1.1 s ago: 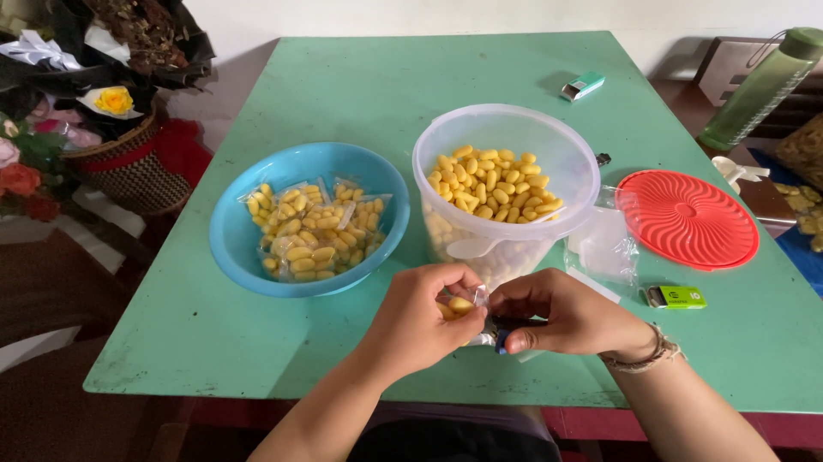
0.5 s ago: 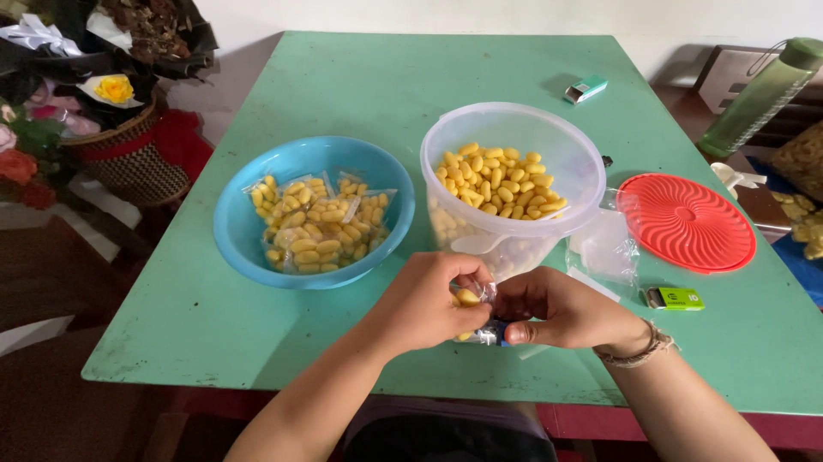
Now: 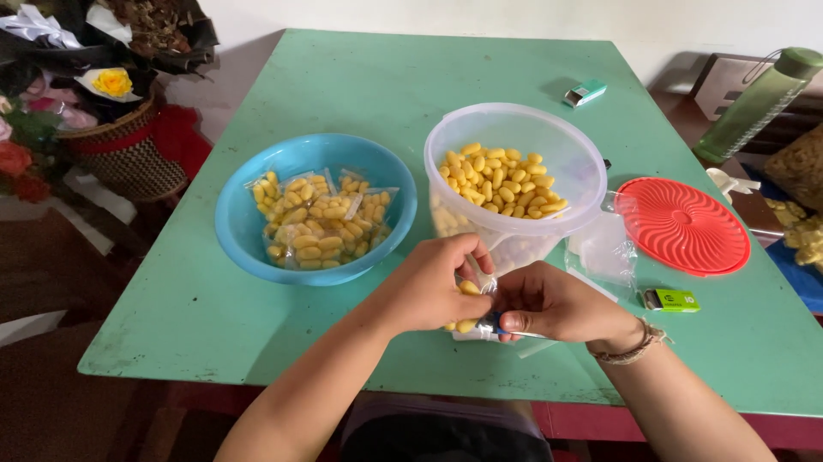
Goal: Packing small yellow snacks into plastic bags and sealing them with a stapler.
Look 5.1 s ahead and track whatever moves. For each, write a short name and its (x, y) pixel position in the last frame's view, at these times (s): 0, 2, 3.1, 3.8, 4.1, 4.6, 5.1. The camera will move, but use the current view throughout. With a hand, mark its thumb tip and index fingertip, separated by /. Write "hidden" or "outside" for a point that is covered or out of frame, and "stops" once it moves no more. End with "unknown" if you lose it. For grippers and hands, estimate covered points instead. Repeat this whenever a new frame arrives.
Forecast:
small clear bag of yellow snacks: (471, 300) (316, 239) stops
blue and metal stapler: (503, 323) (549, 283) (519, 222) stops
small clear plastic bag: hidden hidden (501, 293) (506, 281) (488, 277) (486, 254) (497, 243)
left hand: (489, 302)/(484, 276) (521, 354)/(530, 357) (511, 279)/(495, 271) (509, 276)/(517, 268) (503, 271)/(491, 265) (489, 246)/(487, 224) (475, 227)/(457, 237)
right hand: (493, 324)/(491, 329) (521, 311)/(527, 284) (545, 301)/(530, 290) (526, 287)/(534, 270) (542, 298)/(548, 273) (528, 304)/(528, 273) (525, 275)/(537, 253)

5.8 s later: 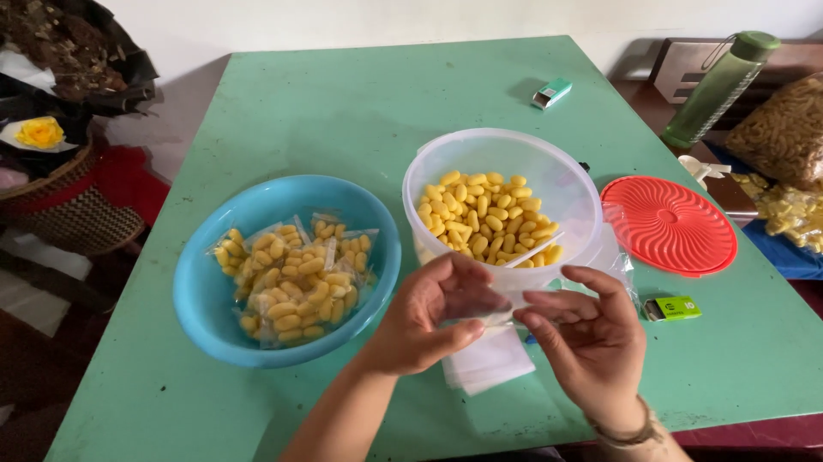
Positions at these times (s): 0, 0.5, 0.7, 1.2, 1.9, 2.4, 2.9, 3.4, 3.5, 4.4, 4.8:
small clear plastic bag: (486, 312) (474, 312) (463, 310) (450, 307) (445, 308) (439, 305) (410, 270) (411, 272) (408, 270) (402, 268) (403, 265)
white plastic spoon: (517, 261) (517, 261) (517, 261) (512, 240) (507, 220) (505, 224) (477, 226) (482, 235) (483, 234) (491, 234) (495, 227)
left hand: (486, 322)/(486, 286) (468, 327)/(474, 309) (460, 319)/(457, 298) (449, 313)/(444, 286) (443, 311)/(442, 284) (438, 307)/(437, 278) (410, 261)/(410, 243) (411, 259)/(413, 237) (410, 257)/(409, 236) (403, 252)/(403, 227) (402, 250)/(400, 222)
right hand: (528, 323)/(560, 276) (547, 329)/(545, 301) (580, 266)/(581, 255) (516, 266)/(511, 263) (529, 201)/(533, 198) (527, 202)/(528, 201) (495, 210)/(489, 216) (501, 223)/(485, 223) (503, 222)/(489, 220) (500, 219)/(500, 223) (516, 211)/(504, 210)

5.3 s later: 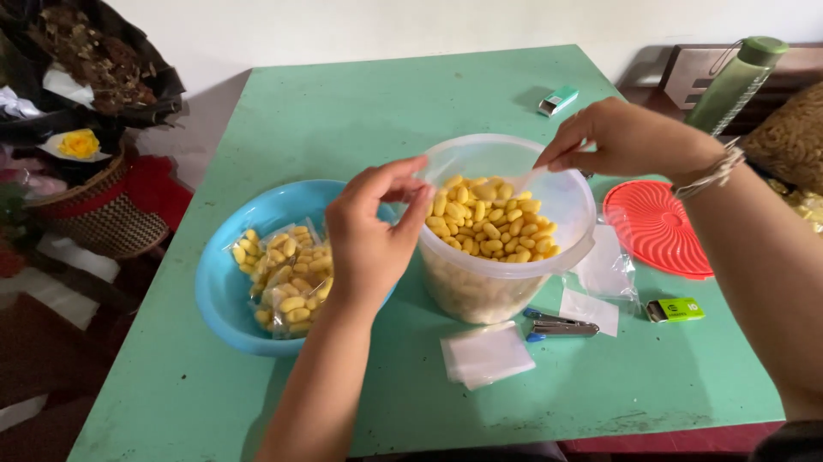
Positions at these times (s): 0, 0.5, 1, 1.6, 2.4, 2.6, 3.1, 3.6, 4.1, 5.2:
small clear plastic bag: (427, 199) (459, 190) (467, 190) (470, 189) (468, 195) (467, 196) (454, 199) (455, 197) (466, 201) (478, 201)
white plastic spoon: (514, 184) (545, 146) (528, 146) (523, 153) (498, 165) (496, 158) (477, 141) (480, 127) (551, 161) (569, 153)
left hand: (425, 189)/(420, 163) (455, 181)/(456, 158) (460, 186)/(464, 162) (463, 190)/(465, 164) (499, 208)/(455, 167) (494, 211)/(467, 171) (465, 203)/(447, 180) (460, 200)/(455, 191) (474, 206)/(467, 199) (476, 233)/(477, 178)
right hand: (553, 167)/(536, 167) (592, 126)/(571, 126) (571, 123)/(548, 125) (565, 124)/(541, 134) (526, 135)/(510, 146) (517, 128)/(504, 137) (518, 101)/(498, 106) (487, 196)/(490, 179) (488, 205)/(504, 212) (499, 198)/(505, 198)

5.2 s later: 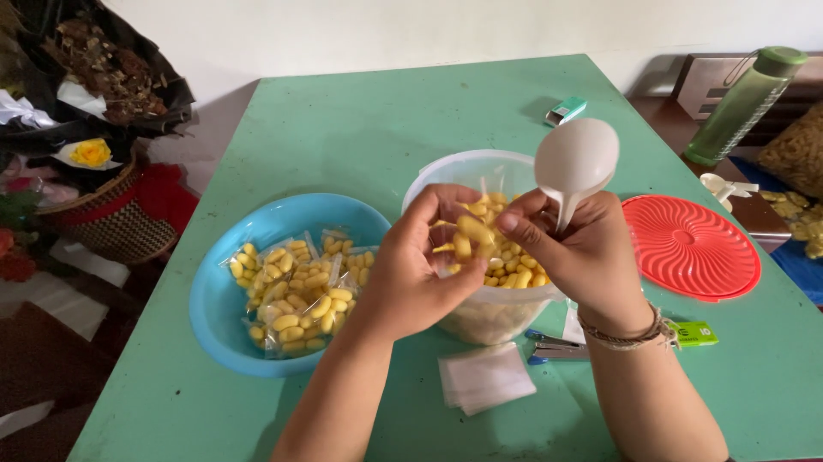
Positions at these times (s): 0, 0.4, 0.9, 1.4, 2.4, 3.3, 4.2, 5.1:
small clear plastic bag: (475, 226) (478, 222) (476, 219) (483, 220) (490, 241) (485, 233) (490, 228) (481, 247)
white plastic spoon: (571, 178) (556, 177) (553, 175) (544, 177) (533, 194) (546, 182) (526, 204) (514, 212)
left hand: (473, 260)/(474, 202) (491, 260)/(483, 205) (478, 251)/(477, 207) (484, 243)/(485, 222) (478, 232)/(462, 230) (473, 266)/(482, 216) (484, 251)/(482, 227) (474, 237)/(467, 241)
right hand: (497, 223)/(503, 223) (502, 235)/(506, 224) (501, 244)/(504, 226) (497, 253)/(502, 228) (495, 269)/(504, 243) (496, 240)/(504, 237) (486, 265)/(501, 250) (469, 270)/(481, 257)

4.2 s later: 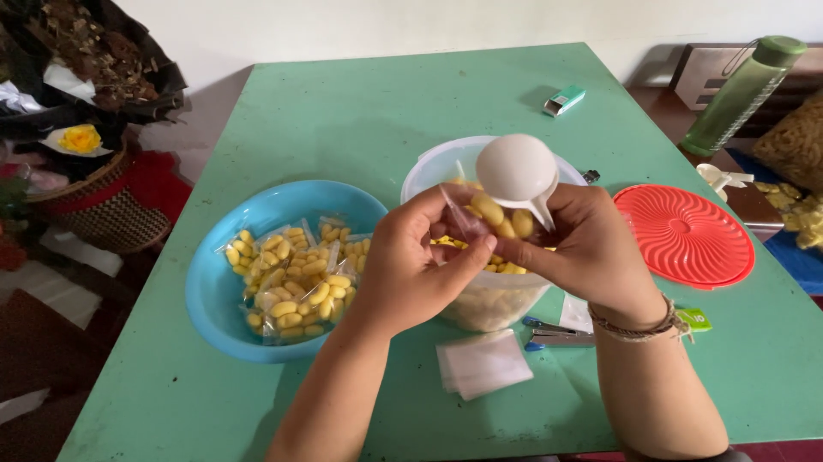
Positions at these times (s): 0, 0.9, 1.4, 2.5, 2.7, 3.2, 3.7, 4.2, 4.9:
small clear plastic bag: (491, 213) (482, 231) (479, 236) (448, 207) (426, 199) (425, 205) (427, 202) (441, 192) (460, 207)
white plastic spoon: (527, 189) (512, 198) (514, 214) (589, 137) (516, 202) (484, 248) (494, 226) (539, 149) (529, 139)
left hand: (485, 236)/(484, 211) (476, 221)/(469, 225) (458, 208)/(463, 211) (449, 212)/(444, 206) (432, 210)/(420, 200) (432, 218)/(422, 210) (419, 211)/(415, 189) (434, 202)/(424, 186) (450, 218)/(440, 190)
right hand: (487, 250)/(502, 235) (470, 255)/(482, 242) (473, 268)/(480, 241) (617, 153)/(557, 182) (550, 188)/(542, 194) (498, 224)/(510, 236) (520, 202)/(517, 207) (589, 125)/(575, 140) (575, 110)/(564, 119)

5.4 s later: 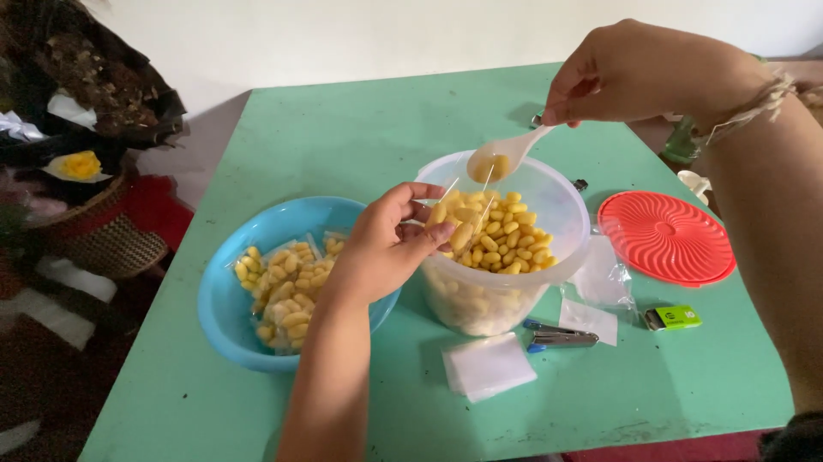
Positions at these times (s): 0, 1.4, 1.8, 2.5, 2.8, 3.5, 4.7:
small clear plastic bag: (463, 213) (472, 214) (463, 217) (448, 209) (458, 215) (471, 222) (482, 217)
white plastic spoon: (518, 146) (504, 168) (509, 137) (499, 254) stops
left hand: (450, 226)/(445, 200) (464, 237)/(458, 216) (457, 236)/(451, 221) (455, 229)/(448, 202) (468, 225)/(459, 215) (480, 242)/(470, 224) (487, 237)/(477, 228)
right hand: (552, 116)/(551, 126) (529, 135)/(544, 135) (546, 102)/(572, 99) (502, 207)/(500, 198) (450, 216)/(460, 212) (484, 236)/(481, 208) (490, 235)/(493, 215)

